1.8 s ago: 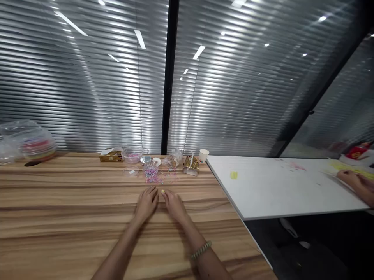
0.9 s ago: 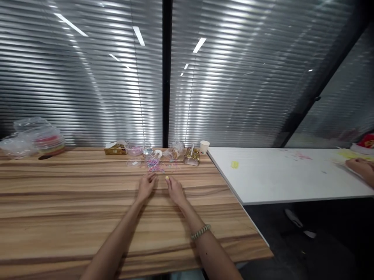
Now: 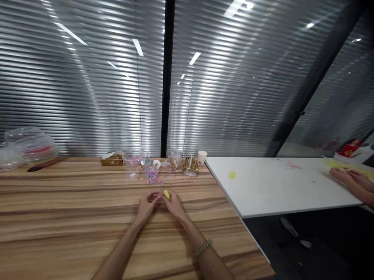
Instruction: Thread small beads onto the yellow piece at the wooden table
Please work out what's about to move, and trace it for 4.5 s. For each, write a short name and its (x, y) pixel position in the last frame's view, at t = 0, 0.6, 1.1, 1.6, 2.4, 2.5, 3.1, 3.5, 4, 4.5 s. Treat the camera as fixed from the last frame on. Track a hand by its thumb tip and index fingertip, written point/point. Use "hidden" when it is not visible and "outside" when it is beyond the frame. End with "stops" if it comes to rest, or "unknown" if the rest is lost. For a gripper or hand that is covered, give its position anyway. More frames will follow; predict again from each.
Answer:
small yellow stick-shaped piece: (167, 194) (172, 192) (171, 192) (162, 193) (159, 198) (160, 196) (167, 189) (169, 189) (158, 196) (158, 197)
left hand: (162, 196)/(161, 194) (165, 197)/(165, 198) (166, 201)/(167, 201) (161, 194)/(161, 191) (164, 199)/(164, 196) (164, 198)/(164, 199) (166, 194)/(167, 202) (171, 201)/(171, 202) (158, 193)/(155, 198) (155, 189)/(157, 193)
right hand: (163, 196)/(162, 199) (169, 191)/(168, 196) (165, 193)/(166, 193) (164, 196)/(159, 188) (165, 199)/(160, 190) (165, 198)/(161, 192) (170, 191)/(167, 188) (170, 192)/(167, 193) (163, 199)/(159, 198) (164, 199)/(158, 195)

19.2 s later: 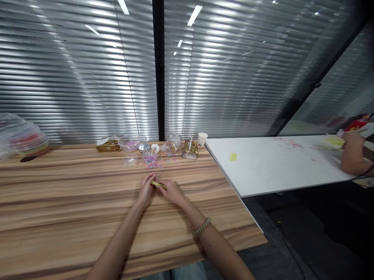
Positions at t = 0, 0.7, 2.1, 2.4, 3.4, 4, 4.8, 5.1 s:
right hand: (158, 187)/(153, 182) (158, 187)/(154, 181) (157, 187)/(154, 181) (157, 187)/(154, 181) (161, 184)/(156, 183) stops

